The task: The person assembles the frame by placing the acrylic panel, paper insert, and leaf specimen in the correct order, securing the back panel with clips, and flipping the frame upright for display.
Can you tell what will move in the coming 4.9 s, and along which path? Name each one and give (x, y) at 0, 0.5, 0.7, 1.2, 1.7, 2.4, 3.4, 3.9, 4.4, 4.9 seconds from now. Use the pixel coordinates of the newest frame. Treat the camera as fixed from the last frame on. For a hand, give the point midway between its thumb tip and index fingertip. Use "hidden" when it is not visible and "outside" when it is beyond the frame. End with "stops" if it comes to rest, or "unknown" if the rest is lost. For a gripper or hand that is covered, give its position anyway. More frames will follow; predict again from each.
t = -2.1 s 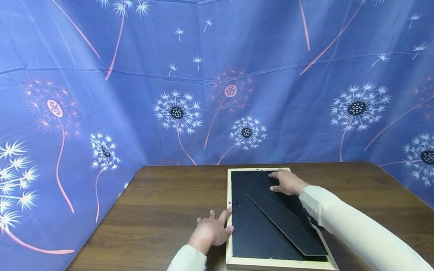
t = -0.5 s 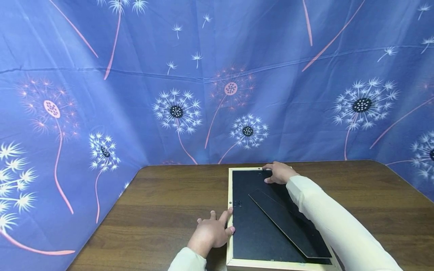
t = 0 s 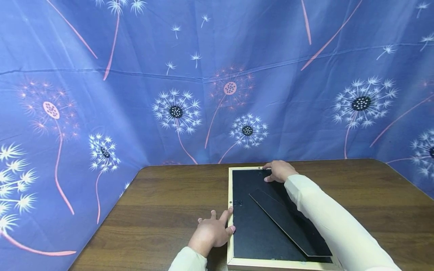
right hand: (270, 176) (269, 176) (269, 176) (270, 177) (271, 178) (275, 184) (270, 191) (265, 196) (260, 197) (257, 189)

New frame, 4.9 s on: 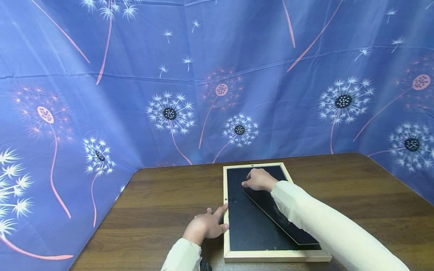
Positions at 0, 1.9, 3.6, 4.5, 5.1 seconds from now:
right hand: (250, 185) (238, 181) (241, 184) (241, 196) (241, 213)

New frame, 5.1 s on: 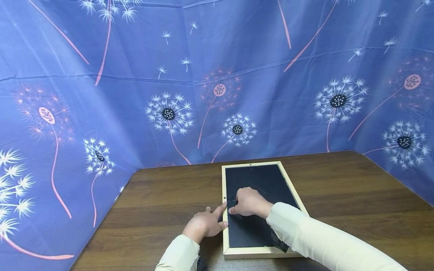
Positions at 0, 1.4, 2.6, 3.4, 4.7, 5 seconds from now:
left hand: (230, 217) (230, 213) (230, 214) (230, 213) (231, 211) (229, 200)
right hand: (239, 211) (238, 214) (238, 204) (238, 206) (269, 186) (285, 183)

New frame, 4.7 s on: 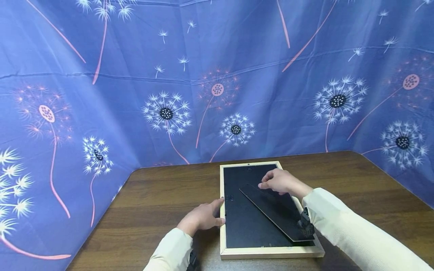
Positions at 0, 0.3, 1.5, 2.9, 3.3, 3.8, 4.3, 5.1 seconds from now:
wooden picture frame with black back and stand: (260, 205) (260, 205) (262, 206) (262, 199) (260, 190) (257, 178) (256, 171) (257, 163)
left hand: (228, 212) (227, 200) (227, 201) (230, 195) (226, 188) (223, 176) (222, 168) (220, 162)
right hand: (266, 186) (283, 183) (292, 189) (297, 184) (295, 175) (296, 163) (298, 155) (301, 147)

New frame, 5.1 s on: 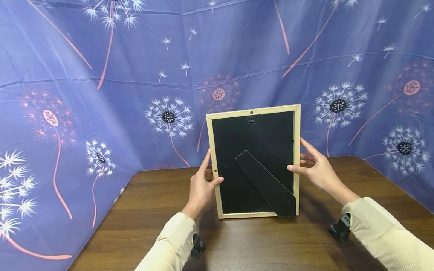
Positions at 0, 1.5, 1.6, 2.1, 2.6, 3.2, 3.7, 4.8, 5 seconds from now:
wooden picture frame with black back and stand: (256, 166) (258, 166) (258, 165) (259, 167) (260, 164) (262, 162) stops
left hand: (220, 165) (214, 123) (217, 122) (219, 125) (221, 128) (224, 132) (224, 130) (225, 132) (227, 134)
right hand: (301, 151) (301, 157) (302, 157) (302, 159) (303, 157) (302, 156) (310, 165) (292, 198) (293, 200)

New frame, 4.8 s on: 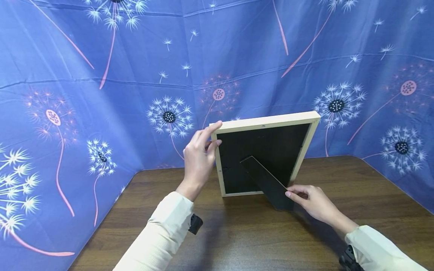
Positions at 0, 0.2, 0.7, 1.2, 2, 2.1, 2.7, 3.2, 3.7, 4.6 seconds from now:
left hand: (225, 131) (227, 133) (229, 132) (230, 134) (231, 142) (231, 142) (232, 145) (234, 146) (222, 138) (222, 142)
right hand: (291, 196) (292, 199) (293, 206) (289, 214) (285, 222) (286, 223) (286, 224) (299, 198) (331, 157) (321, 133)

